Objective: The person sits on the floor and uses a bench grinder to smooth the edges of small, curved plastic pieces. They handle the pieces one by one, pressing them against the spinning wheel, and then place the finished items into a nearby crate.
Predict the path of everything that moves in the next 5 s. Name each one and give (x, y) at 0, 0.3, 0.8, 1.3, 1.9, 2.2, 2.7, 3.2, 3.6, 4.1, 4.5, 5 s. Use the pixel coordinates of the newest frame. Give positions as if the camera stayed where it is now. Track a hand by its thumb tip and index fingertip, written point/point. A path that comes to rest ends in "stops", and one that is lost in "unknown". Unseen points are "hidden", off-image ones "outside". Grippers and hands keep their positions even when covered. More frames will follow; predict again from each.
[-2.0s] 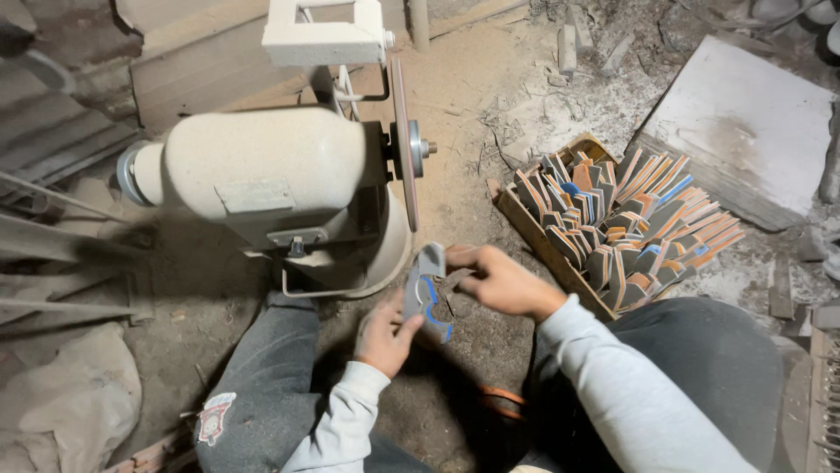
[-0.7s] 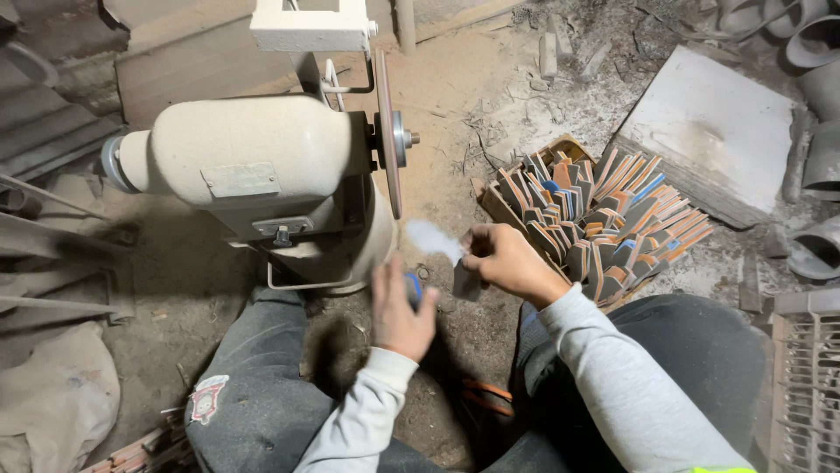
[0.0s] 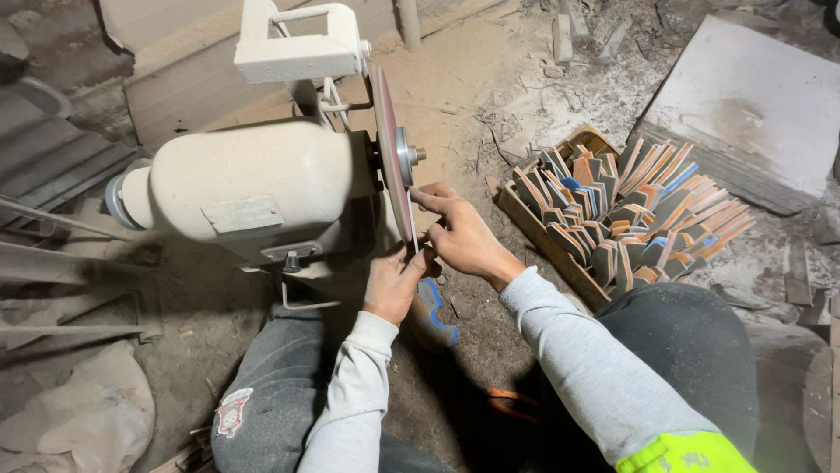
white-grey curved plastic piece: (412, 223) (424, 259) (416, 241) (442, 262) (413, 219) (425, 277) (447, 278) (412, 227) (455, 291) (500, 325) stops
orange curved plastic piece: (423, 325) (423, 325) (423, 325) (423, 325) (423, 325) (423, 325) (423, 325) (423, 325) (423, 325) (423, 325) (317, 246) (415, 356)
left hand: (427, 254)/(433, 241) (442, 321)/(422, 287) (432, 285)/(433, 257) (439, 325)/(420, 289) (426, 249)/(430, 246) (447, 339)/(439, 306) (448, 333)/(431, 298) (427, 267)/(432, 249) (466, 358)/(448, 320) (409, 330)/(391, 304) (407, 324)/(386, 297) (454, 348)/(460, 320)
right hand: (440, 232)/(411, 194) (463, 284)/(431, 252) (440, 241)/(420, 213) (476, 281)/(452, 249) (432, 224)/(411, 184) (466, 299)/(433, 265) (473, 293)/(452, 267) (429, 233)/(409, 191) (467, 298)/(462, 287) (451, 351)/(442, 322) (428, 338)/(426, 322) (493, 271)/(469, 262)

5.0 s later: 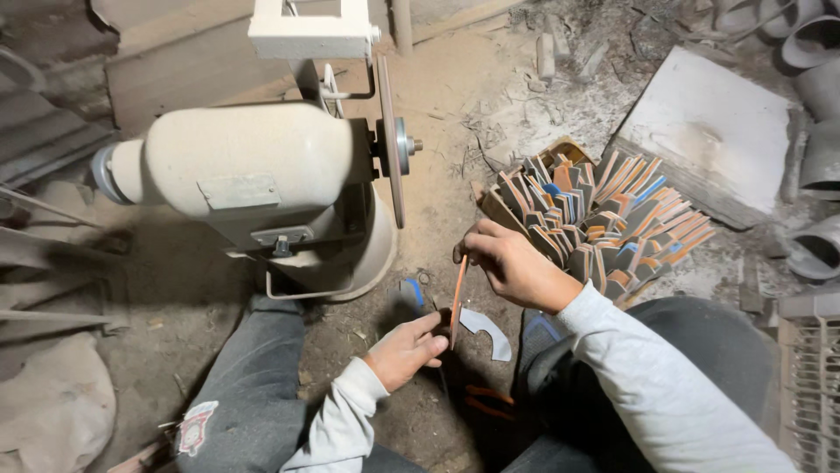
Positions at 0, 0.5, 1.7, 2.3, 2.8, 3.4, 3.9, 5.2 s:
orange curved plastic piece: (458, 300) (418, 206) (414, 205) (458, 281) (418, 200) (431, 262) (417, 231) (445, 245)
left hand: (442, 343)/(448, 316) (421, 254)/(424, 250) (417, 251)/(421, 254) (449, 331)/(420, 274) (432, 249)/(424, 234) (442, 320)/(401, 276) (434, 294)/(427, 261) (420, 311)/(407, 274)
right hand: (485, 266)/(463, 256) (429, 210)/(408, 180) (429, 218)/(410, 178) (479, 282)/(471, 268) (432, 219)/(409, 185) (462, 281)/(434, 261) (435, 248)/(414, 216) (445, 267)/(427, 248)

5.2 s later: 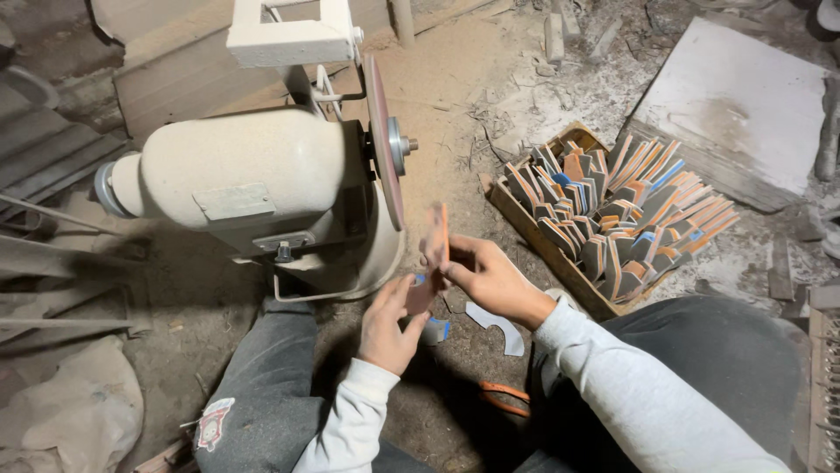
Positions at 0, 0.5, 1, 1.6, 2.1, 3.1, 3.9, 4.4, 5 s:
orange curved plastic piece: (437, 256) (411, 245) (410, 228) (430, 262) (409, 211) (420, 234) (417, 250) (423, 256) (432, 274)
left hand: (423, 315)/(409, 277) (427, 302)/(423, 288) (420, 283)/(418, 269) (425, 326)/(415, 287) (418, 243)/(420, 236) (433, 283)/(428, 259) (431, 297)/(415, 266) (436, 307)/(420, 273) (422, 312)/(403, 265)
right hand: (446, 272)/(427, 251) (437, 265)/(411, 227) (433, 247)/(413, 205) (464, 292)/(426, 259) (426, 223)/(407, 182) (434, 237)/(424, 218) (447, 260)/(420, 236) (457, 263)/(433, 244) (481, 237)/(449, 240)

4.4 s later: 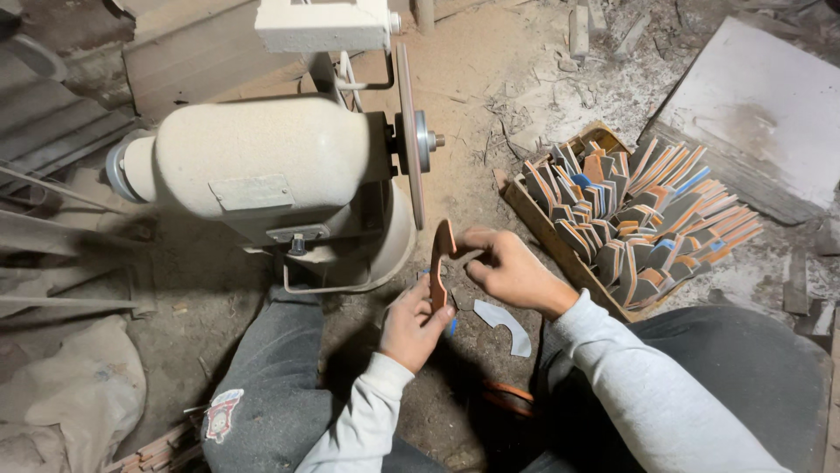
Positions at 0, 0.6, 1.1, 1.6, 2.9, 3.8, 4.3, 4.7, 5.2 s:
orange curved plastic piece: (440, 263) (451, 277) (464, 241) (420, 218) (500, 319) stops
dark grey curved plastic piece: (456, 335) (456, 335) (456, 335) (456, 335) (456, 335) (371, 382) (502, 278) (504, 235) (474, 216)
left hand: (447, 312)/(430, 276) (434, 318)/(417, 270) (487, 309)/(454, 269) (432, 250)/(438, 239) (419, 365)/(404, 335) (448, 371)/(447, 349) (457, 309)/(471, 295) (464, 305)/(464, 295) (451, 274)/(448, 280)
right hand: (474, 270)/(448, 249) (500, 245)/(466, 247) (478, 274)/(496, 260) (444, 229)/(426, 187) (499, 315)/(497, 303) (480, 304)/(465, 292) (475, 235)/(459, 212) (464, 232)/(451, 208) (454, 221)/(433, 189)

